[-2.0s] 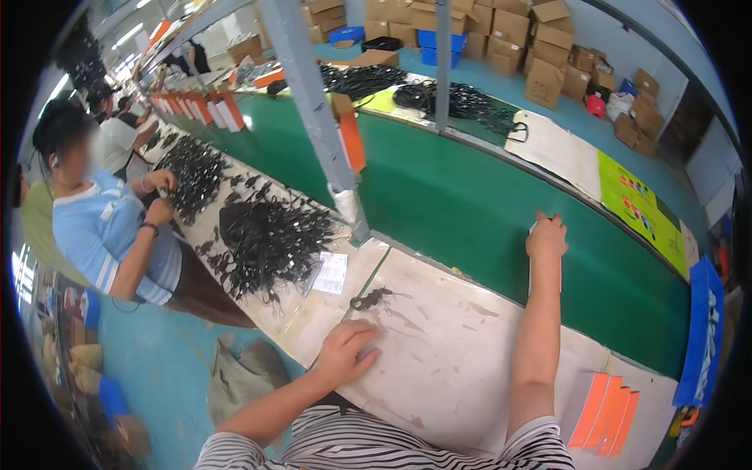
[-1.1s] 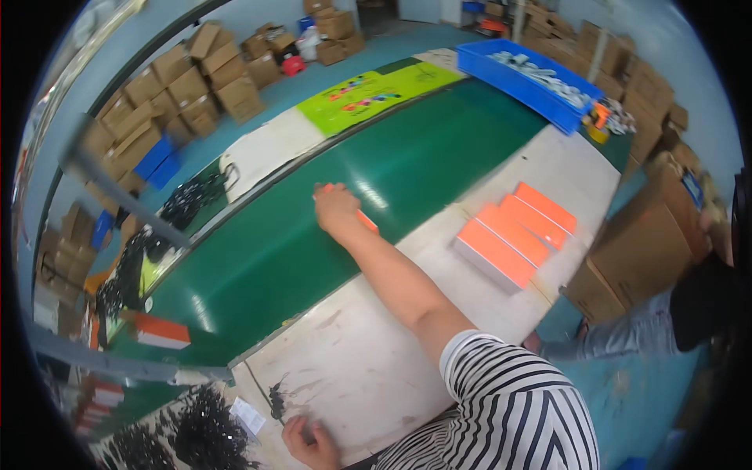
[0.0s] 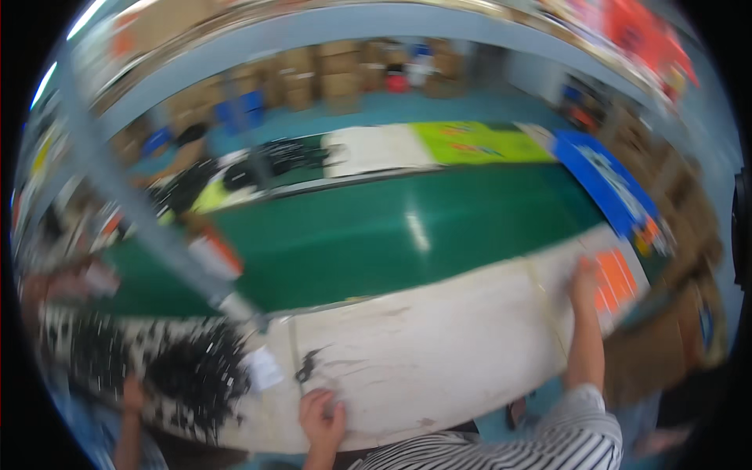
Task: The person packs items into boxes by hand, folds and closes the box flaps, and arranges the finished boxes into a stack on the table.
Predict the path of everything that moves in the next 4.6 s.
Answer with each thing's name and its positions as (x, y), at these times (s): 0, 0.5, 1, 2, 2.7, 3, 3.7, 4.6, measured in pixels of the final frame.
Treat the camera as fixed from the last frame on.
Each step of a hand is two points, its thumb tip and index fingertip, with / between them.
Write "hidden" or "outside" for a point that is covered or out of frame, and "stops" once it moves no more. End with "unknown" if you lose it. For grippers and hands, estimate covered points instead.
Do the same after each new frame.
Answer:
orange and white box: (595, 287) (566, 289) (566, 289) hidden hidden hidden hidden hidden
orange and white box: (216, 253) (216, 253) (216, 253) (216, 253) (239, 240) (305, 259) (302, 259) (318, 259)
small black cord: (308, 365) (308, 365) (287, 379) (272, 363) stops
left hand: (340, 405)/(332, 397) (330, 401)/(326, 397) (333, 404)/(331, 400) (305, 276)/(243, 262) (257, 236)/(221, 239) (321, 264)/(282, 252) (317, 262)/(282, 251) (341, 281)/(297, 266)
right hand: (576, 277)/(583, 256) (349, 336)/(335, 321) (302, 371)/(293, 372) (310, 272)/(305, 265) (310, 268)/(309, 257) (316, 241)/(308, 223) (301, 270)/(296, 244) (314, 264)/(304, 237)

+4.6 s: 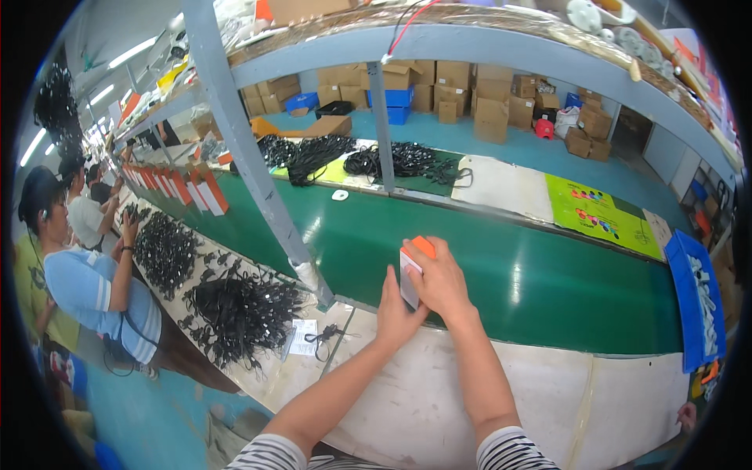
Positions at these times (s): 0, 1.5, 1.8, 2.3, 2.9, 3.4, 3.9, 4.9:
orange and white box: (415, 269) (499, 276) stops
small white plastic disc: (340, 195) (340, 195) (340, 195) (348, 204) (470, 194) hidden hidden (477, 195)
left hand: (427, 299)/(394, 266) (414, 354)/(413, 339) (416, 357)/(415, 337) (414, 355)/(415, 339) (412, 354)/(411, 344) (409, 353)/(409, 344) (397, 346)/(396, 338) (404, 345)/(403, 338)
right hand: (410, 272)/(412, 243) (402, 282)/(407, 263) (354, 231)/(357, 210) (363, 214)/(365, 208) (470, 202)/(483, 196) (498, 210)/(502, 198) (407, 254)/(409, 242) (412, 273)/(410, 267)

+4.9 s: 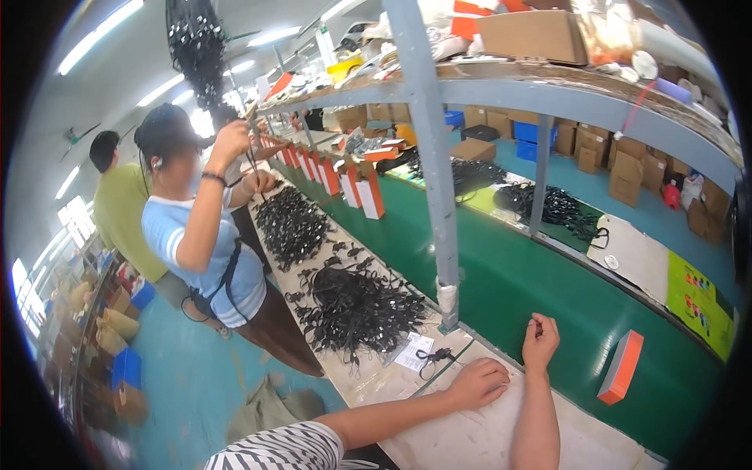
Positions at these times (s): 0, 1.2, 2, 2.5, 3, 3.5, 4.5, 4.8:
left hand: (503, 388)/(505, 381) (531, 341)/(532, 338) (537, 342)/(534, 327) stops
right hand: (535, 322)/(535, 316) (525, 334)/(527, 323) stops

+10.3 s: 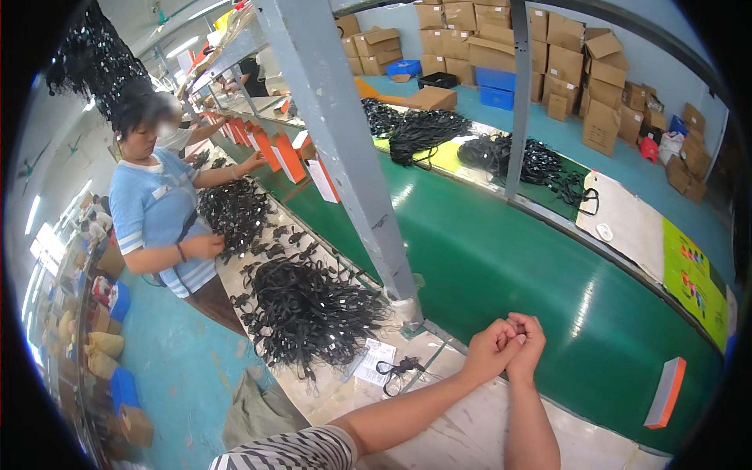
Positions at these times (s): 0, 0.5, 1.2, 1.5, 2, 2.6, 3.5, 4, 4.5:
left hand: (521, 336)/(511, 340) (516, 335)/(507, 337) (519, 335)/(510, 338) (522, 337)/(513, 339) (521, 336)/(512, 339) (521, 335)/(512, 339) (521, 337)/(512, 339) (508, 330)/(501, 333) (501, 321)/(494, 324)
right hand: (515, 326)/(512, 318) (509, 328)/(508, 316) (510, 327)/(511, 315) (515, 329)/(513, 318) (515, 327)/(513, 317) (514, 326)/(513, 316) (515, 327)/(513, 317) (497, 327)/(502, 312) (494, 318)/(501, 311)

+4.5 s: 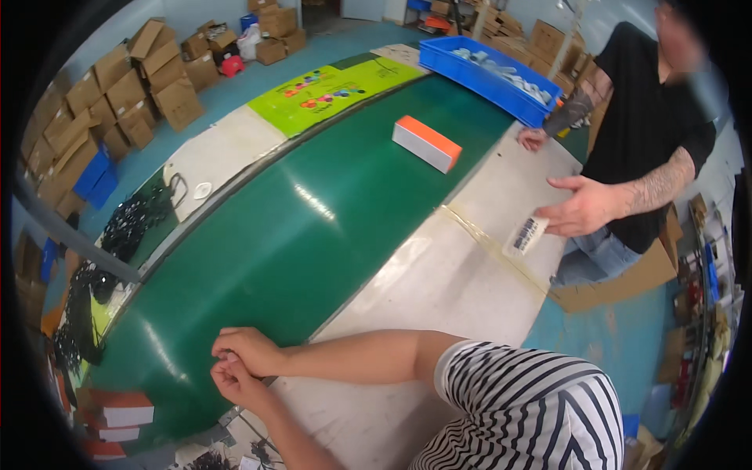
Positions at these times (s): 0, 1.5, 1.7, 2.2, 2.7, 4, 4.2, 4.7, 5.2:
small white printed packet: (525, 237) (512, 257) (452, 281) (371, 371) (366, 400) (406, 376) (415, 387) (439, 388) (340, 405)
left hand: (229, 357)/(233, 363) (235, 348)/(239, 356) (254, 350)/(248, 355) (364, 375)/(348, 385) (278, 376)/(310, 388) (417, 381)/(409, 370) (427, 394)/(422, 377) (455, 399)/(454, 376) (339, 410)/(335, 409)
right hand: (228, 362)/(221, 353) (521, 259)/(497, 254) (451, 287)/(429, 289) (363, 391)/(362, 382) (377, 403)/(378, 400) (421, 380)/(415, 373) (430, 391)/(422, 383) (458, 387)/(454, 386) (490, 444)/(506, 443)

